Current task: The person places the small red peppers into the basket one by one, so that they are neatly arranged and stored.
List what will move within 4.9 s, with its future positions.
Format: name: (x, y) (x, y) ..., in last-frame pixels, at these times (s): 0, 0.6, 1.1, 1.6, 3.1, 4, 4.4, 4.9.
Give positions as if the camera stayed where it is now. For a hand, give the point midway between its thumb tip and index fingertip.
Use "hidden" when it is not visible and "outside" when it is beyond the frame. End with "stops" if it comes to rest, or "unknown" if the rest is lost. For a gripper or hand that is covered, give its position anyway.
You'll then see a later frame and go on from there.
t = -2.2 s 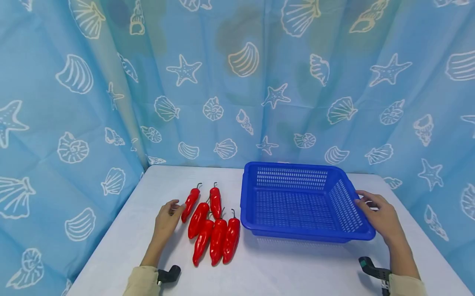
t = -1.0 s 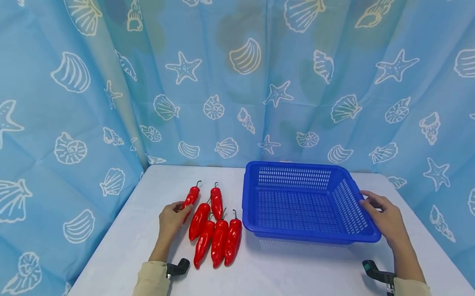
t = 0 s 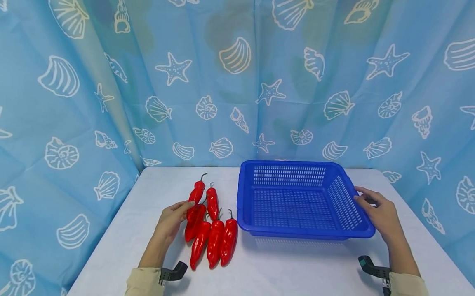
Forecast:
small red pepper: (196, 195) (206, 194) (217, 191) (227, 190) (257, 180) (277, 183) (283, 185) (295, 189)
left hand: (198, 201) (208, 197) (218, 195) (228, 193) (256, 182) (276, 185) (282, 187) (292, 190)

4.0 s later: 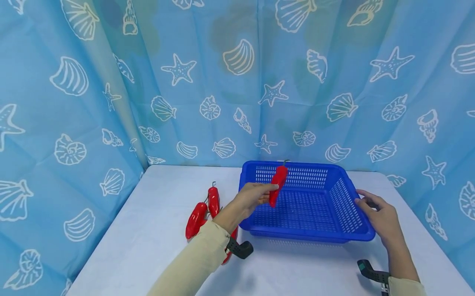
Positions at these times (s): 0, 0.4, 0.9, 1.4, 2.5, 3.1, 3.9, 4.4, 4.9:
small red pepper: (278, 183) (284, 185) (295, 190) (303, 192) (316, 200) (319, 205) (323, 212) (331, 217) (331, 216)
left hand: (277, 186) (283, 188) (293, 191) (300, 192) (312, 199) (313, 202) (319, 209) (321, 210) (320, 206)

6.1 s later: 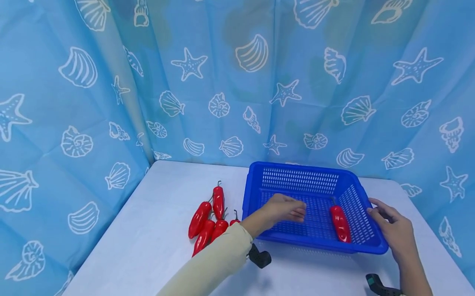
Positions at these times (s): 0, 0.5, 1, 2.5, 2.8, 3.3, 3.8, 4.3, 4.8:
left hand: (306, 204) (295, 202) (284, 197) (227, 188) (217, 190) (204, 192) (199, 198) (200, 205) (202, 212)

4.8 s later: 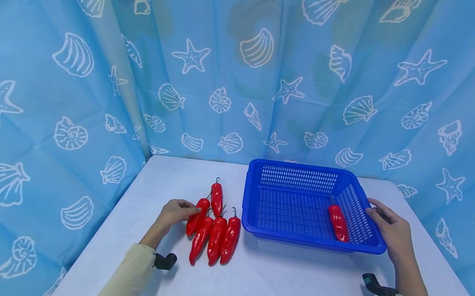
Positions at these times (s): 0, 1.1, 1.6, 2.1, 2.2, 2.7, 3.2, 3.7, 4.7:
small red pepper: (197, 216) (199, 215) (199, 209) (205, 204) (207, 203) (218, 197) (227, 195) (236, 194) (263, 190)
left hand: (201, 209) (201, 208) (201, 202) (207, 195) (208, 194) (219, 189) (228, 186) (235, 185) (260, 181)

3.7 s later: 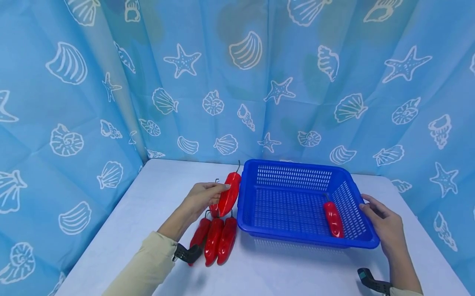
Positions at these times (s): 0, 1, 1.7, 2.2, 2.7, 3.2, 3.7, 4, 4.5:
small red pepper: (229, 194) (255, 189) (263, 191) (272, 193) (282, 197) (292, 203) (299, 209) (303, 212) (314, 216)
left hand: (229, 185) (254, 181) (261, 183) (271, 185) (281, 189) (290, 195) (296, 201) (300, 203) (303, 208)

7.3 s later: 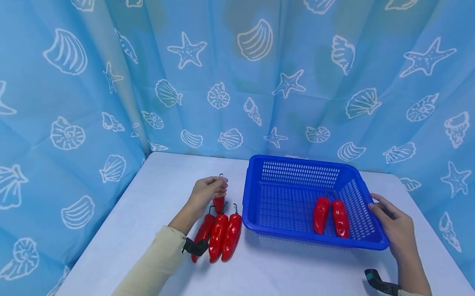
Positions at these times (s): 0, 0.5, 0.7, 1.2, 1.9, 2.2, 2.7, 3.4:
small red pepper: (219, 200) (219, 200) (219, 200) (219, 195) (220, 198) (219, 195) (223, 192) (230, 190)
left hand: (231, 180) (219, 183) (218, 186) (218, 189) (220, 193) (219, 190) (223, 187) (229, 183)

